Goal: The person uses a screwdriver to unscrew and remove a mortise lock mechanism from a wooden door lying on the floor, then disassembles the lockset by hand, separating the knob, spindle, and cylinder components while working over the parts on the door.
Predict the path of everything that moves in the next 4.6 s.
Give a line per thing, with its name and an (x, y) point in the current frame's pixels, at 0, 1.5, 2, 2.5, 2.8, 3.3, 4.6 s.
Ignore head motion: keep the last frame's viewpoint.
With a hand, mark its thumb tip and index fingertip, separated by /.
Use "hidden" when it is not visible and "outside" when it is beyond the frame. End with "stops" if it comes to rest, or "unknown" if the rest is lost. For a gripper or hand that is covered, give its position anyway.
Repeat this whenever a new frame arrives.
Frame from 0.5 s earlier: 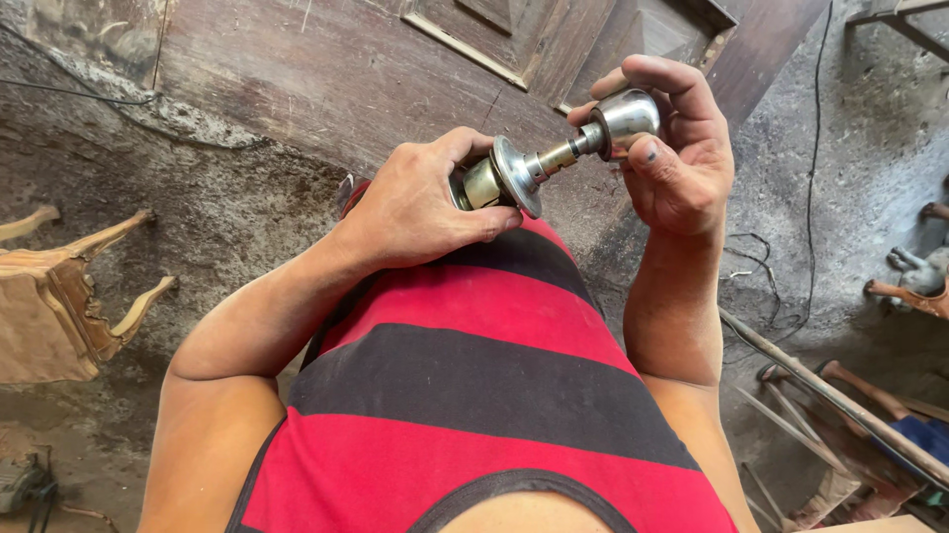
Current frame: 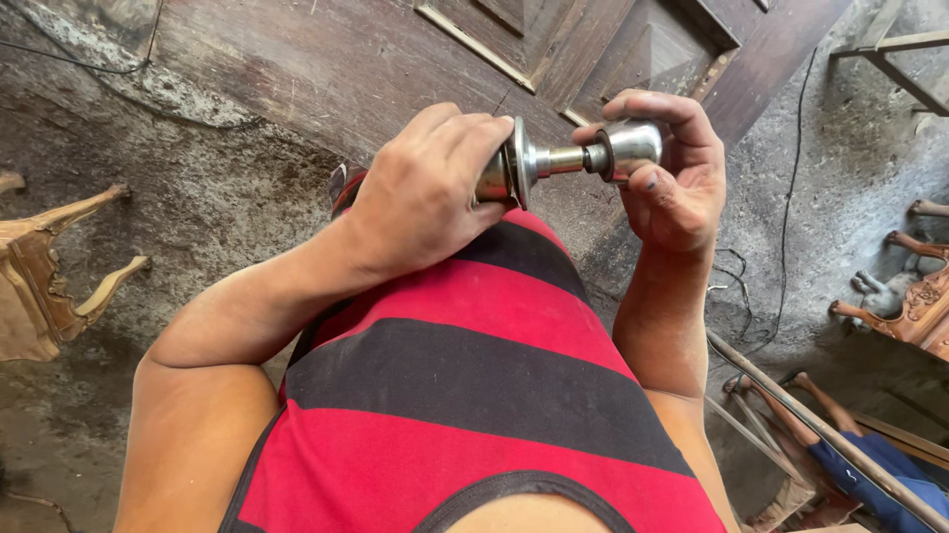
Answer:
silver doorknob lockset: (546, 161) (516, 169) (518, 178) (513, 182) (507, 188) (507, 191) (608, 169)
left hand: (503, 198)/(505, 125) (492, 207)/(485, 168) (496, 216)/(483, 163) (493, 218)/(481, 165) (496, 219)/(482, 168) (485, 239)/(485, 162) (589, 205)/(591, 153)
right hand: (650, 175)/(638, 107) (582, 139)/(573, 112) (586, 176)/(574, 119) (571, 189)/(565, 127) (553, 205)/(545, 142) (559, 198)/(547, 138) (656, 167)/(664, 109)

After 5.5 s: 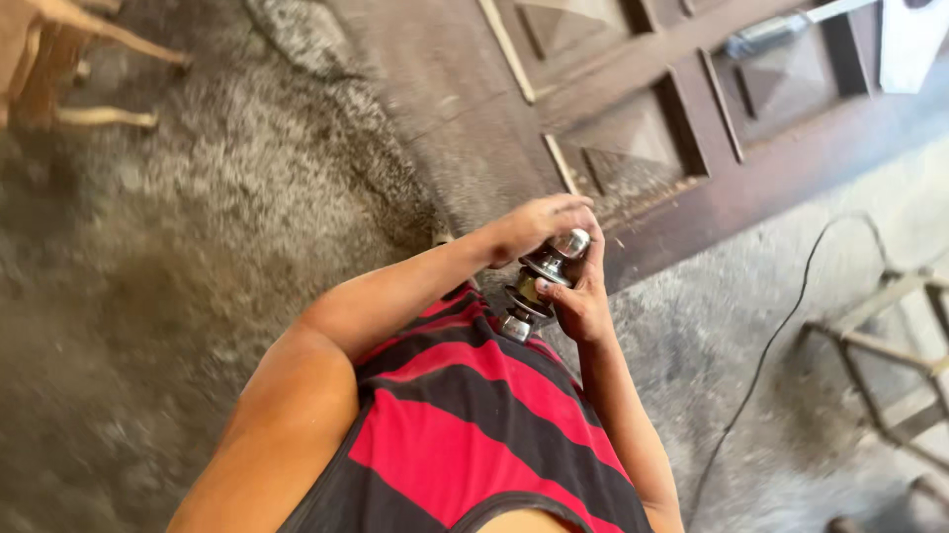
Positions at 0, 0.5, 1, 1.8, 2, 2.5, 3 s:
silver doorknob lockset: (540, 283) (485, 303) (515, 360) (575, 300) (662, 291) (881, 190) (928, 72)
left hand: (578, 217)/(587, 215) (479, 248)/(499, 236) (508, 301)/(527, 295) (565, 242)/(575, 240) (651, 231)/(654, 228) (904, 111)/(884, 120) outside/(903, 5)
right hand: (541, 286)/(583, 212) (488, 321)/(532, 234) (521, 399)/(547, 296) (696, 169)/(698, 155) (789, 167)/(793, 150) outside outside

